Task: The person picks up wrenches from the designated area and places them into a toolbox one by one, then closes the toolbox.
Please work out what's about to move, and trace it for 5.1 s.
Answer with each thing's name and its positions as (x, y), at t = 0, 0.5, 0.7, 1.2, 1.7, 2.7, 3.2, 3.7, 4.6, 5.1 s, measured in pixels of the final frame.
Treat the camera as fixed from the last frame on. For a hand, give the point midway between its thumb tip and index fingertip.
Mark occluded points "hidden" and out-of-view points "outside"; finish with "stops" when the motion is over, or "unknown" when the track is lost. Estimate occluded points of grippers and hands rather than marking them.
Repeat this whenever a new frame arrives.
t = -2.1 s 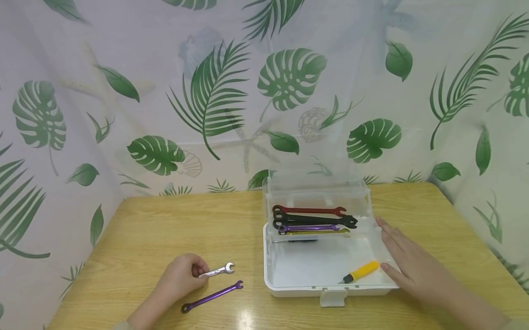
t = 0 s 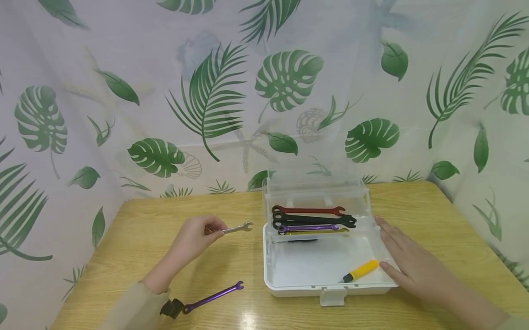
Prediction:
silver wrench: (229, 230) (250, 219) (262, 215) (286, 211) (306, 211) (316, 215) (314, 210) (309, 211) stops
left hand: (236, 227) (256, 217) (265, 213) (286, 206) (305, 205) (313, 207) (309, 205) (294, 203) (267, 218) (257, 230)

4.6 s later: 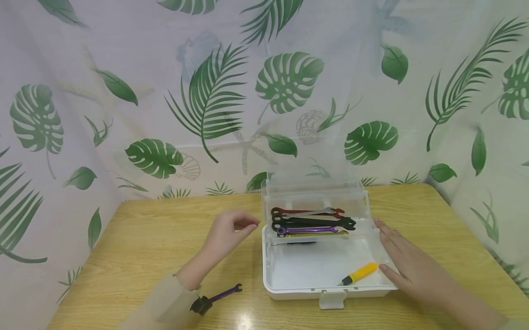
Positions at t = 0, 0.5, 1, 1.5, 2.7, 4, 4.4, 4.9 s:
left hand: (266, 220) (256, 232) (246, 246) (242, 257) (236, 283) (232, 288) (232, 287) (235, 285)

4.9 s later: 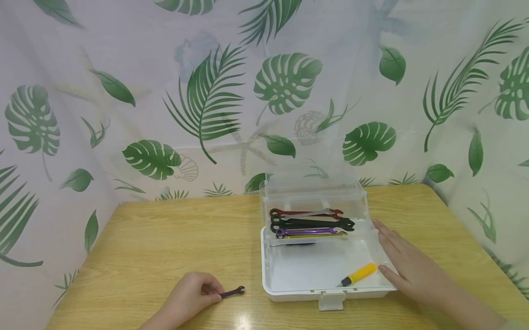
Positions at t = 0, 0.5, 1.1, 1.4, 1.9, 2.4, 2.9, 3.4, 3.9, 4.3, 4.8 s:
purple wrench: (221, 295) (225, 283) (233, 250) (246, 238) (277, 223) (307, 215) (318, 216) (318, 215) (313, 226) stops
left hand: (234, 286) (238, 275) (245, 244) (256, 233) (281, 219) (308, 210) (321, 210) (320, 210) (321, 213) (317, 208) (304, 200)

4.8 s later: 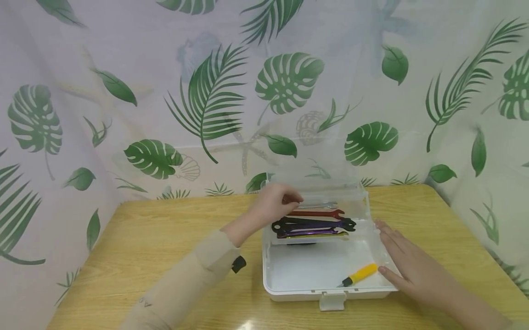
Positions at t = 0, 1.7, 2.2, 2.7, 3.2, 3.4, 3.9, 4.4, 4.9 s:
left hand: (305, 200) (264, 196) (272, 200) (275, 194) (277, 193) (277, 193) (277, 191) (274, 188) (270, 190)
right hand: (374, 241) (369, 193) (365, 191) unknown

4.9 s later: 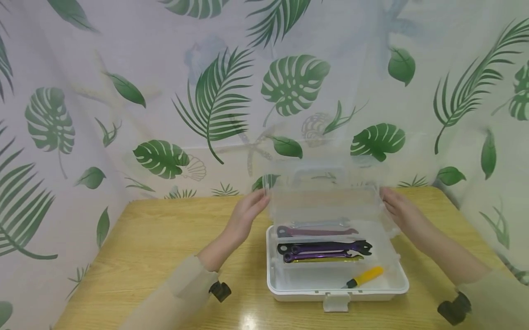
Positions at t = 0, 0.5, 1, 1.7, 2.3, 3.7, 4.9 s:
white toolbox with clear lid: (331, 240) (332, 241) (334, 247) (336, 251) (337, 254) stops
left hand: (275, 191) (275, 198) (280, 208) (282, 224) (284, 244) (283, 256) (308, 271)
right hand: (381, 187) (386, 190) (389, 204) (390, 220) (392, 240) (390, 249) (371, 268)

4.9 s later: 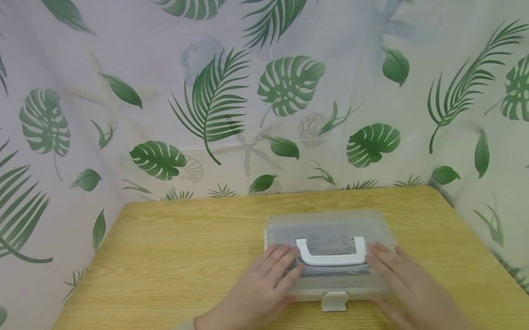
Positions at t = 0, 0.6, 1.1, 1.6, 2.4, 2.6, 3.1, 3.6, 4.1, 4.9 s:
left hand: (306, 271) (325, 270) (335, 273) stops
right hand: (368, 267) (357, 274) (354, 273) (352, 272) (354, 275) (354, 273) (354, 268) (354, 266) (354, 264) (352, 260)

